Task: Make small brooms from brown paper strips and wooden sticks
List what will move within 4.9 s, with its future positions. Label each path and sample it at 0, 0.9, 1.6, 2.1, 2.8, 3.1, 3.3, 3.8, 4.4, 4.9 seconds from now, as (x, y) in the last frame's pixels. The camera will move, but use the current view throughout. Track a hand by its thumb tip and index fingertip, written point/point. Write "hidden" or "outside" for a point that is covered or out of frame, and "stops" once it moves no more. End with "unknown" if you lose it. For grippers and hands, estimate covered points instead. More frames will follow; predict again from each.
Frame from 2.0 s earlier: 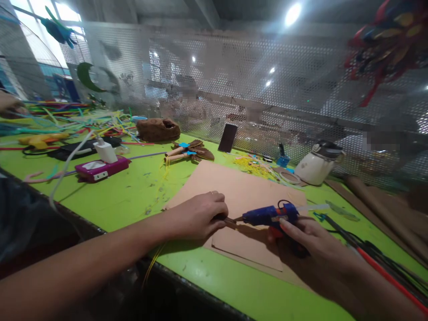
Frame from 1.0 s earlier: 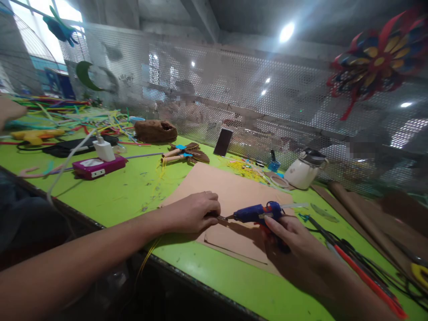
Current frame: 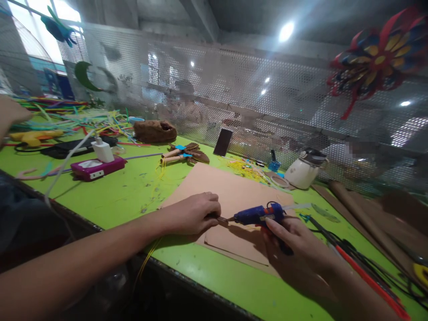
left hand: (220, 221)/(219, 223) (220, 221)/(219, 223) (220, 221)/(218, 223) (220, 221)/(218, 223) (223, 221)/(219, 223) (225, 221)/(220, 220) (223, 219)/(218, 220) (219, 215)/(217, 216) stops
right hand: (265, 221)/(264, 235) (265, 220)/(266, 235) (259, 221)/(259, 235) (262, 220)/(260, 233) (273, 217)/(271, 234) (267, 222)/(269, 239) (262, 223)/(268, 243) stops

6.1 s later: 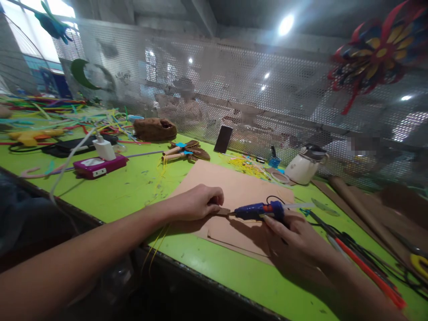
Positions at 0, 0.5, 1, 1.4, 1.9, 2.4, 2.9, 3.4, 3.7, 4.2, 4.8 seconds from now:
blue hot glue gun: (263, 211) (262, 211) (275, 199) (278, 201) (270, 207) (269, 207) (269, 207) (268, 206) (270, 207) (269, 205) (275, 200)
small brown stick with yellow string: (222, 211) (222, 213) (227, 201) (227, 204) stops
right hand: (264, 218)/(267, 232) (266, 217)/(270, 232) (278, 205)/(274, 220) (281, 206)/(277, 224) (272, 214)/(276, 232) (271, 214)/(276, 232) (271, 213)/(271, 227) (273, 213)/(277, 230) (273, 213)/(277, 232) (271, 213)/(272, 228) (277, 206)/(278, 225)

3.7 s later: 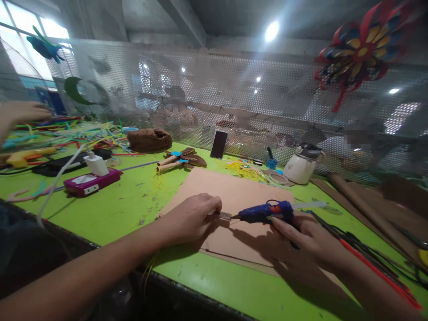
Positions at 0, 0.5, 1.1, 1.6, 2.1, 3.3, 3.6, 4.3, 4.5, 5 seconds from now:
blue hot glue gun: (270, 213) (269, 211) (276, 205) (270, 210) (267, 212) (268, 213) (272, 211) (269, 212) (274, 212) (296, 189)
right hand: (273, 220)/(279, 239) (271, 220)/(274, 236) (276, 212)/(279, 231) (268, 219)/(271, 236) (268, 220)/(267, 232) (268, 219)/(264, 227) (271, 219)/(270, 228) (268, 222)/(269, 233) (272, 219)/(272, 231) (290, 195)/(288, 204)

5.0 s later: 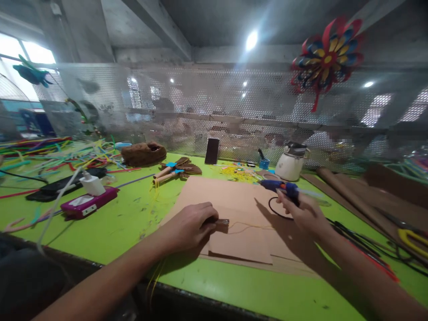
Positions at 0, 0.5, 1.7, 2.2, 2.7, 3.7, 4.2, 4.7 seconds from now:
blue hot glue gun: (283, 188) hidden (256, 205) (257, 206) (283, 169) (261, 192) stops
small brown stick with yellow string: (221, 222) (220, 234) (218, 243) stops
left hand: (216, 225)/(216, 226) (216, 235)/(215, 235) (216, 245)/(216, 244) (218, 245)/(217, 244) (216, 242)/(213, 246) (218, 245)/(216, 246) (219, 245)/(214, 246) (218, 246)/(212, 247)

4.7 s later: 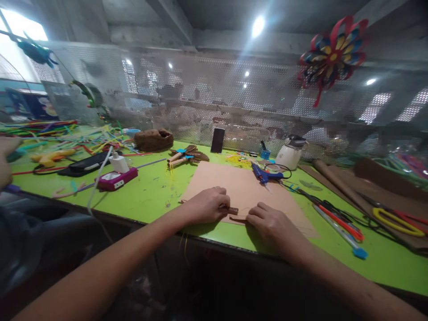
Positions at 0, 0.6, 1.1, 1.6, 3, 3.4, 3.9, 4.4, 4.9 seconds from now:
right hand: (252, 225)/(252, 230) (244, 216)/(245, 220) (244, 209)/(245, 213) (245, 206)/(242, 211) (241, 207)/(243, 212) (241, 210)/(248, 214) (240, 210)/(246, 214) (246, 212)/(249, 216) (247, 212)/(246, 215)

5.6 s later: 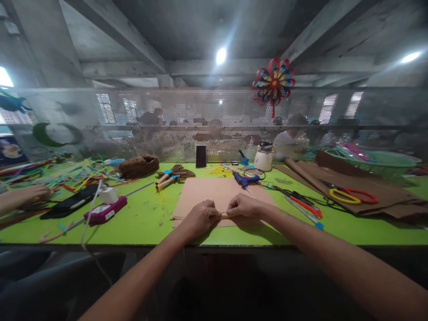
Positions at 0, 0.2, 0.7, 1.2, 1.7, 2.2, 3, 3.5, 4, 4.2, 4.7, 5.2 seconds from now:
left hand: (222, 217)/(218, 223) (221, 217)/(218, 223) (221, 216)/(218, 222) (221, 216)/(220, 222) (221, 216)/(221, 221) (220, 217)/(222, 220) (221, 217)/(222, 219) (221, 218)/(222, 219) (224, 219)/(219, 220) (224, 217)/(220, 218) (224, 216)/(221, 217) (222, 217)/(221, 213)
right hand: (228, 216)/(231, 219) (229, 215)/(230, 218) (230, 216)/(233, 217) (239, 214)/(238, 217) (250, 212)/(252, 216) (248, 214)/(244, 209) (255, 209)/(256, 209) (232, 214)/(235, 222) (234, 211)/(232, 218) (233, 211)/(231, 215) (235, 215)/(235, 220) (233, 215)/(233, 219)

